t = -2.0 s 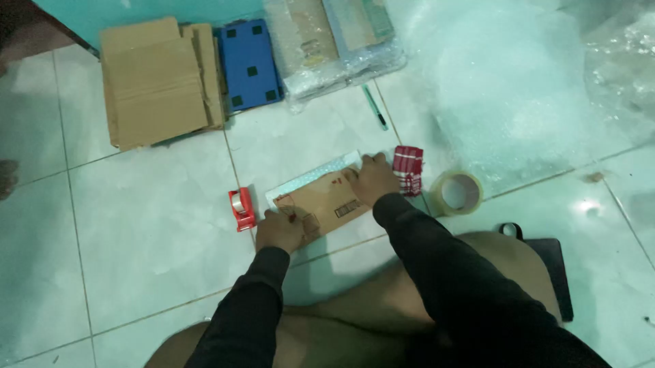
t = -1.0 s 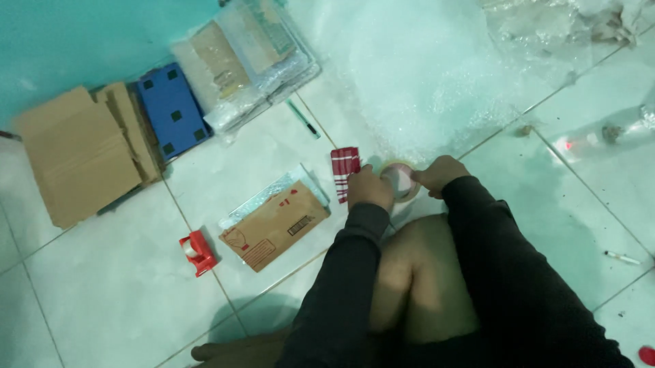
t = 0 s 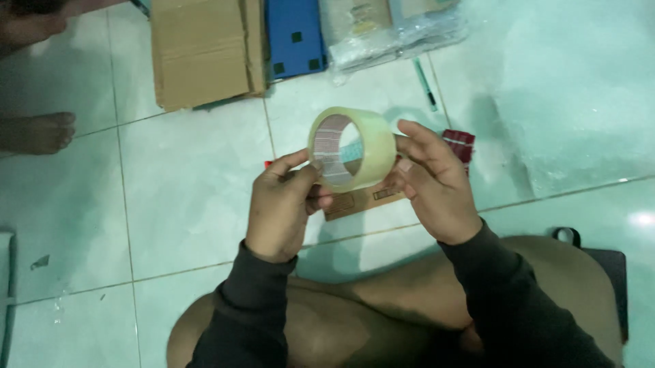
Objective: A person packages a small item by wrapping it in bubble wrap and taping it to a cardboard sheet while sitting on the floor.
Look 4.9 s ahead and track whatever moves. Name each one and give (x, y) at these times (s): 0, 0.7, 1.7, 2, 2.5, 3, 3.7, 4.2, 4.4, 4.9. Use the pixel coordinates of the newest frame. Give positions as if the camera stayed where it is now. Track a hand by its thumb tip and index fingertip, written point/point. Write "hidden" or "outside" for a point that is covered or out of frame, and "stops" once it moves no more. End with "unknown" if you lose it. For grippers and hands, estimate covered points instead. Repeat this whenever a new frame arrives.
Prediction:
roll of clear packing tape: (351, 149) (365, 138) (362, 168) (365, 183) (375, 204) (359, 198) (344, 177) (346, 174) (353, 174) (369, 179)
left hand: (317, 167)/(311, 154) (335, 162)/(331, 159) (358, 217)/(365, 191) (345, 234)/(363, 199) (361, 215)/(359, 194) (317, 212)/(326, 187) (313, 202)/(312, 149) (334, 201)/(330, 152) (339, 188)/(345, 157) (343, 181)/(339, 141)
right hand: (406, 164)/(404, 126) (377, 186)/(411, 121) (410, 169)/(413, 144) (396, 185)/(388, 128) (382, 185)/(379, 156) (381, 215)/(370, 156) (370, 226)/(375, 144) (369, 224)/(370, 170) (370, 217)/(368, 166) (409, 185)/(386, 151)

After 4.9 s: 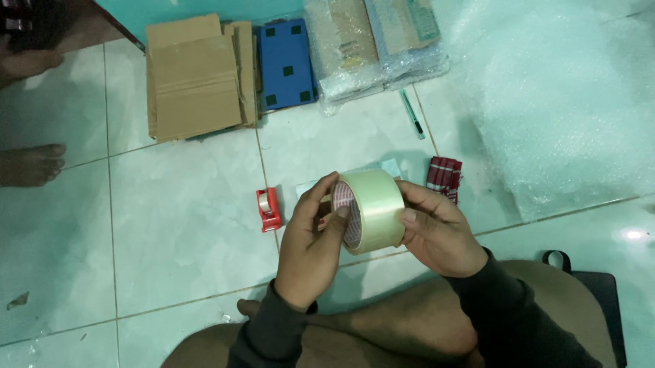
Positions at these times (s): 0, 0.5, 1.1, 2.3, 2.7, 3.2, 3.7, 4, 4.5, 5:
roll of clear packing tape: (367, 212) (363, 206) (373, 194) (350, 208) (348, 211) (342, 214) (343, 216) (359, 227) (357, 221) (358, 217)
left hand: (342, 215)/(338, 176) (330, 214)/(330, 197) (354, 224)/(365, 215) (365, 239)/(368, 227) (363, 241)/(360, 224) (357, 240)/(356, 239) (357, 235)/(360, 214) (359, 221)/(365, 221) (354, 211)/(358, 211) (363, 218)/(369, 216)
right hand: (407, 218)/(384, 185) (381, 246)/(366, 199) (402, 197)/(383, 175) (378, 225)/(375, 214) (382, 222)/(374, 216) (372, 226)/(375, 224) (361, 219)/(369, 223) (374, 217)/(374, 217) (364, 222)/(360, 208) (369, 216)/(370, 215)

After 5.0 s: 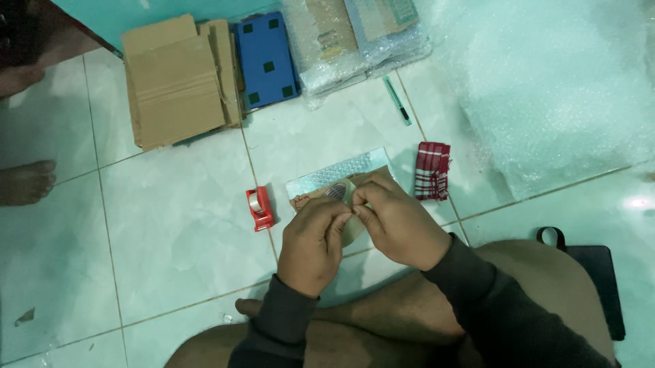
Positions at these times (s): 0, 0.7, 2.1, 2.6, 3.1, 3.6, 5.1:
left hand: (346, 212)/(353, 209) (345, 218)/(331, 198) (336, 210)/(344, 210) (347, 216)/(349, 207) (332, 211)/(341, 208) (338, 210)/(343, 208) (340, 216)/(346, 211)
right hand: (354, 209)/(356, 208) (349, 211)/(340, 197) (349, 207)/(345, 199) (353, 211)/(361, 211) (366, 206)/(355, 187) (346, 211)/(355, 206) (350, 210)/(346, 205)

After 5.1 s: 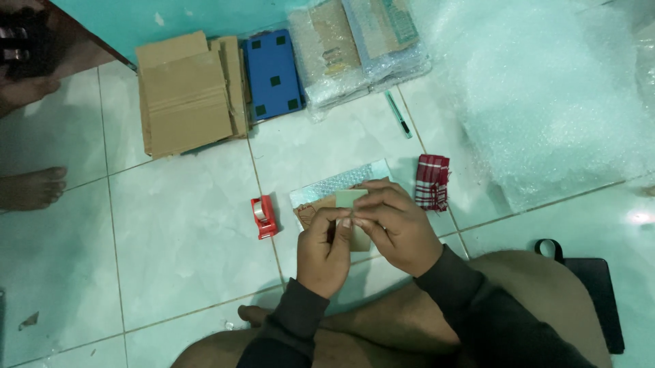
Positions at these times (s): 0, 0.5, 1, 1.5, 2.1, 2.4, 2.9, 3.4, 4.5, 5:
roll of clear packing tape: (352, 220) (355, 233) (362, 250) (384, 233) (445, 186) (445, 182) (445, 185) (433, 339) outside outside
bubble-wrapped item with cardboard sheets: (344, 197) (344, 197) (344, 197) (344, 197) (349, 200) (349, 213) (343, 216) (351, 277) (376, 361) (389, 357)
left hand: (343, 224)/(349, 218) (353, 221)/(357, 211) (359, 231)/(358, 221) (388, 238)/(366, 203) (356, 199)/(345, 162) (358, 200)/(342, 179) (356, 205)/(343, 176) (386, 272)/(384, 262) outside outside
right hand: (354, 218)/(350, 213) (355, 217)/(349, 210) (364, 221)/(361, 214) (396, 203)/(393, 198) (480, 140)/(472, 141) (475, 135)/(467, 135) (472, 136)/(461, 138) (440, 332)/(430, 323) outside outside

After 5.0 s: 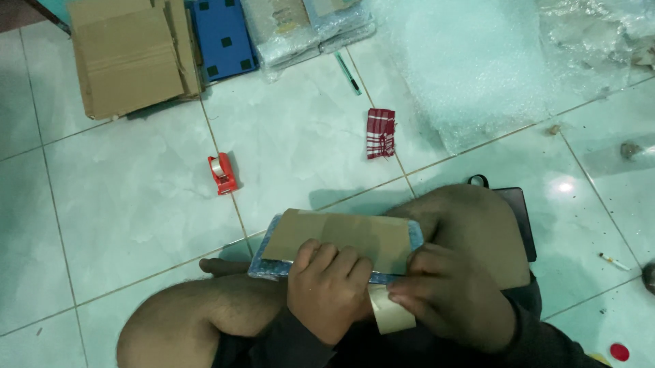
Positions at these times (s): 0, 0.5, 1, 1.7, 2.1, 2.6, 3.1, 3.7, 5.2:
roll of clear packing tape: (391, 308) (386, 294) (381, 298) (386, 306) (384, 306) (378, 303) (379, 304) (380, 301) (356, 274)
bubble-wrapped item with cardboard sheets: (336, 246) (332, 245) (329, 246) (330, 247) (326, 247) (325, 243) (327, 242) (328, 244) (276, 229)
left hand: (362, 268)/(359, 273) (366, 276)/(360, 268) (377, 279)/(359, 270) (365, 272)/(360, 274) (365, 275)/(361, 273) (358, 270)/(357, 269) (357, 267)/(355, 273) (357, 270)/(350, 278) (291, 220)/(298, 196)
right hand: (396, 302)/(397, 293) (400, 284)/(396, 272) (392, 288)/(392, 285) (395, 260)/(396, 257) (388, 259)/(391, 256) (385, 254)/(396, 228) (374, 265)/(394, 215) (386, 245)/(394, 210) (357, 287)/(356, 278)

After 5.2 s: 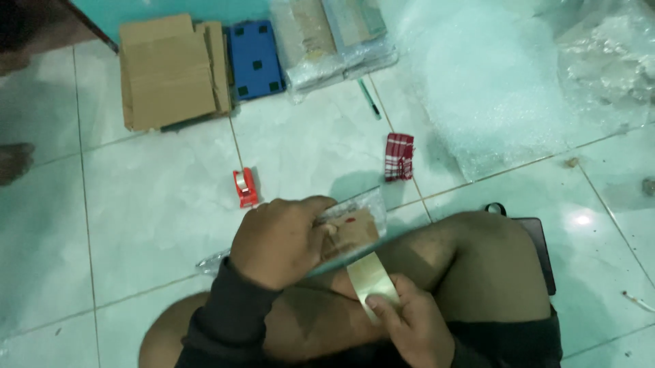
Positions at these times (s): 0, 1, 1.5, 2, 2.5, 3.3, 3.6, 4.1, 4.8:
roll of clear packing tape: (375, 289) (395, 274) (396, 237) (393, 224) (361, 211) (360, 235) (355, 232) stops
bubble-wrapped item with cardboard sheets: (307, 237) (330, 247) (338, 229) (342, 215) (319, 205) (323, 215) (319, 222) (317, 218) (316, 225)
left hand: (321, 230)/(328, 207) (318, 225)/(336, 216) (342, 177)/(343, 176) (355, 231)/(351, 202) (325, 205)/(330, 184) (328, 203)/(328, 194) (327, 207)/(323, 205) (333, 196)/(334, 209) (350, 204)/(348, 221)
right hand: (375, 303)/(373, 293) (383, 280)/(385, 246) (391, 239)/(383, 216) (379, 195)/(383, 216) (362, 209)/(358, 198) (352, 223)/(366, 222) (354, 224)/(357, 224) (350, 210)/(354, 217) (351, 211)/(357, 216)

